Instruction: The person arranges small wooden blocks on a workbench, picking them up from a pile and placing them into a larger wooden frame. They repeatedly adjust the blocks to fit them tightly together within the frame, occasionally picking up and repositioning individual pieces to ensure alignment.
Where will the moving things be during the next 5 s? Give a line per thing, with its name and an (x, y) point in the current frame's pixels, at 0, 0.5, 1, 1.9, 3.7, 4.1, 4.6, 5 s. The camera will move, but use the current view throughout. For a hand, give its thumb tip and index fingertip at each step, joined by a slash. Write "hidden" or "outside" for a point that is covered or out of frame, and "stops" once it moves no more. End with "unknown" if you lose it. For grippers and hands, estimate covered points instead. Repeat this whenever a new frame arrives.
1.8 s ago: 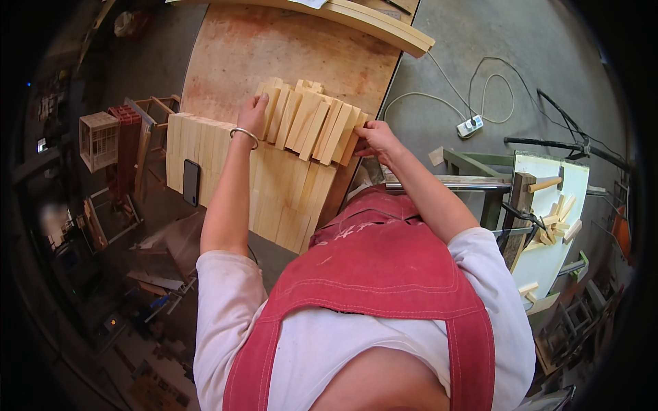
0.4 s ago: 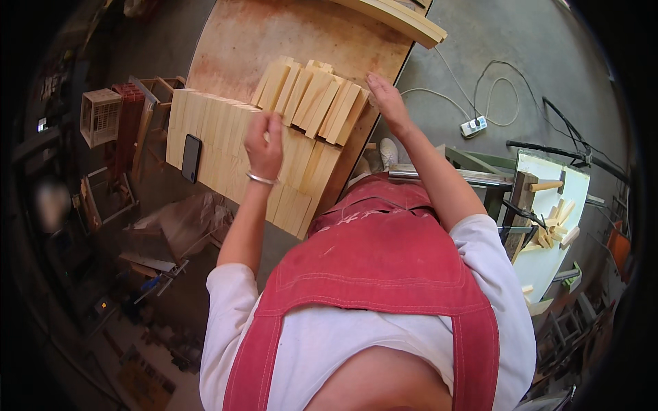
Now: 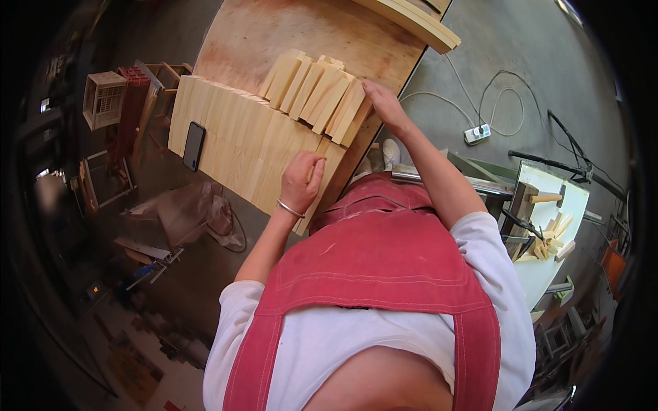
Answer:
left hand: (319, 162)/(319, 159) (258, 226)/(271, 219) (263, 224)/(285, 207) (235, 200)/(224, 200) (258, 169)/(240, 164) (264, 221)/(283, 203) (264, 219)/(280, 198) unknown
right hand: (367, 84)/(362, 83) (363, 57)/(355, 61) (358, 53)/(351, 61) (339, 33)/(336, 37) (361, 74)/(350, 74) (350, 64)/(340, 73) (352, 63)/(346, 74) (350, 61)/(348, 71)

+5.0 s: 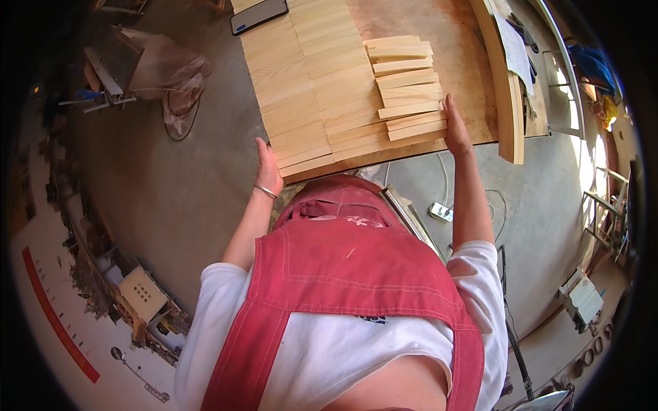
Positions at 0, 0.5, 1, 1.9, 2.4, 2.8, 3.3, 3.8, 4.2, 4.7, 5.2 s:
batch of short wooden blocks: (406, 89) (403, 88) (403, 88) (408, 83) (395, 40) (390, 42) (389, 48) (393, 38) stops
right hand: (452, 96)/(433, 95) (421, 170)/(411, 162) (402, 158)/(403, 149) (410, 155)/(415, 142) (407, 158)/(415, 140) (409, 163)/(417, 142) (417, 159)/(424, 139) (447, 48)/(442, 46) (430, 44)/(420, 44) (438, 42)/(424, 43) (431, 41)/(416, 41)

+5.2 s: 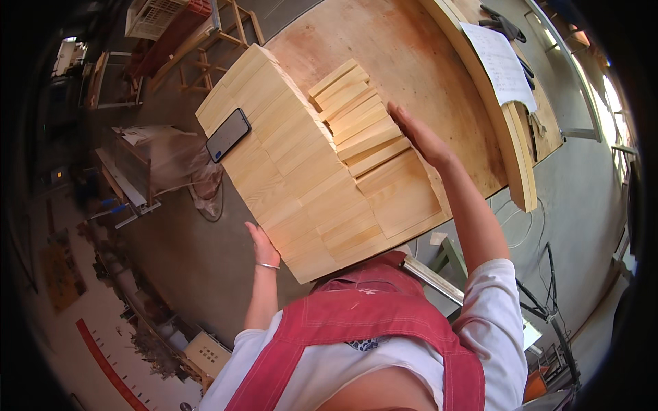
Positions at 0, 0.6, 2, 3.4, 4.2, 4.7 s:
batch of short wooden blocks: (358, 118) (358, 119) (355, 129) (381, 132) (343, 134) (338, 131)
left hand: (244, 221)/(267, 210) (238, 217)/(265, 202) (262, 208)/(249, 195) (348, 151)/(348, 125) (324, 86)/(312, 81) (340, 99)/(331, 88)
right hand: (402, 106)/(389, 102) (378, 65)/(370, 67) (447, 154)/(460, 129) (440, 146)/(423, 135) (430, 145)/(414, 137) (443, 147)/(431, 137)

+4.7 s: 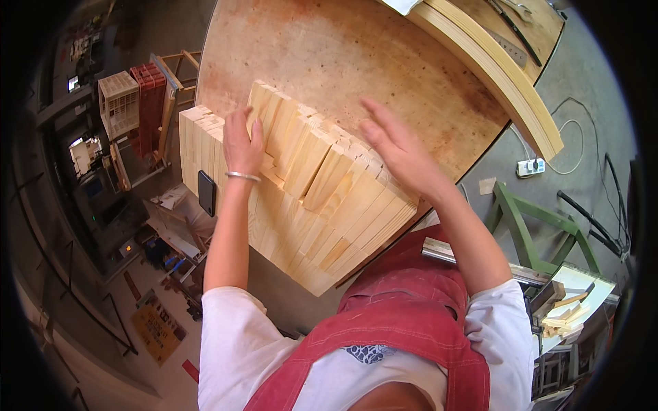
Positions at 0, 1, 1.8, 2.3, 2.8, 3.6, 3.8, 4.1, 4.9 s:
batch of short wooden blocks: (295, 142) (295, 148) (295, 150) (299, 146) (298, 145) (297, 140) (298, 140) (313, 135) (313, 135)
left hand: (263, 121)/(253, 114) (293, 146)/(287, 146) (290, 141)/(286, 148) (289, 137)/(287, 147) (286, 135)/(287, 144) (254, 110)/(251, 106) (255, 114)/(252, 110) (258, 104)/(255, 99) (254, 47)/(229, 31)
right hand: (369, 122)/(368, 108) (394, 236)/(397, 220) (397, 229)/(399, 218) (416, 209)/(409, 173) (433, 177)/(426, 148) (322, 120)/(324, 111) (313, 98)/(309, 104) (394, 151)/(389, 109) (462, 403)/(471, 403)

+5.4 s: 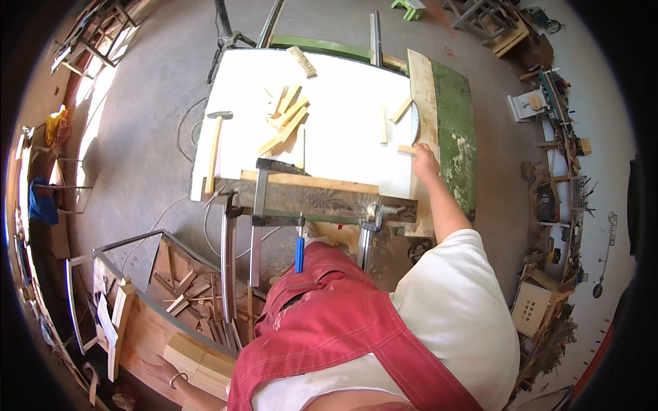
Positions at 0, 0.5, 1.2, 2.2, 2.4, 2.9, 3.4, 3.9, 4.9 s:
bunch of three wooden blocks: (404, 144) (400, 130) (391, 120) (251, 314) (249, 354) (206, 386) (162, 402) (172, 376) (172, 379)
left hand: (154, 356)/(138, 358) (197, 359)/(180, 360) (215, 364)/(198, 364) (215, 265)/(206, 244) (211, 323)/(220, 290) (211, 374)/(201, 353) (165, 388)/(163, 393) (183, 371)/(176, 376) (174, 365)/(173, 358)
right hand: (418, 158)/(414, 146) (404, 143)/(405, 140) (387, 115)/(399, 118) (258, 286)/(244, 270) (259, 333)/(249, 314) (222, 365)/(205, 348) (202, 345)/(181, 334) (174, 319)/(160, 312) (184, 316)/(170, 309)

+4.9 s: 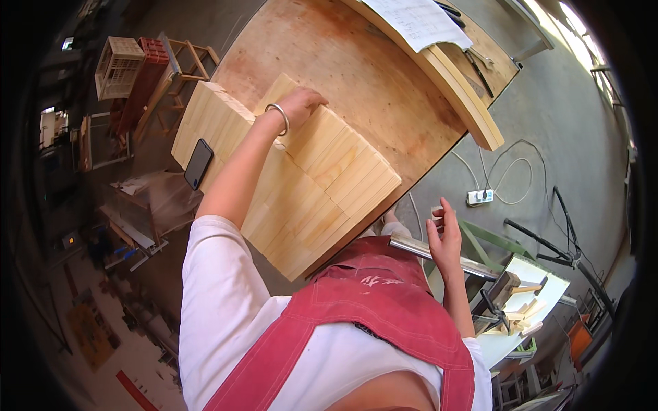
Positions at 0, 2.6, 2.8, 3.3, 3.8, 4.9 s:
bunch of three wooden blocks: (293, 105) hidden hidden hidden (290, 120) (290, 120)
small bunch of wooden blocks: hidden (484, 352) (491, 359) (476, 339) (419, 339) (289, 87)
left hand: (312, 103)/(324, 103) (444, 281)/(454, 271) (453, 293)/(463, 283) (481, 345)/(478, 330) (436, 325)/(438, 345) (305, 97)/(275, 73)
right hand: (430, 223)/(443, 199) (483, 343)/(490, 356) (488, 353)/(493, 357) (455, 353)/(485, 336) (441, 339)/(441, 313) (419, 286)/(435, 267)

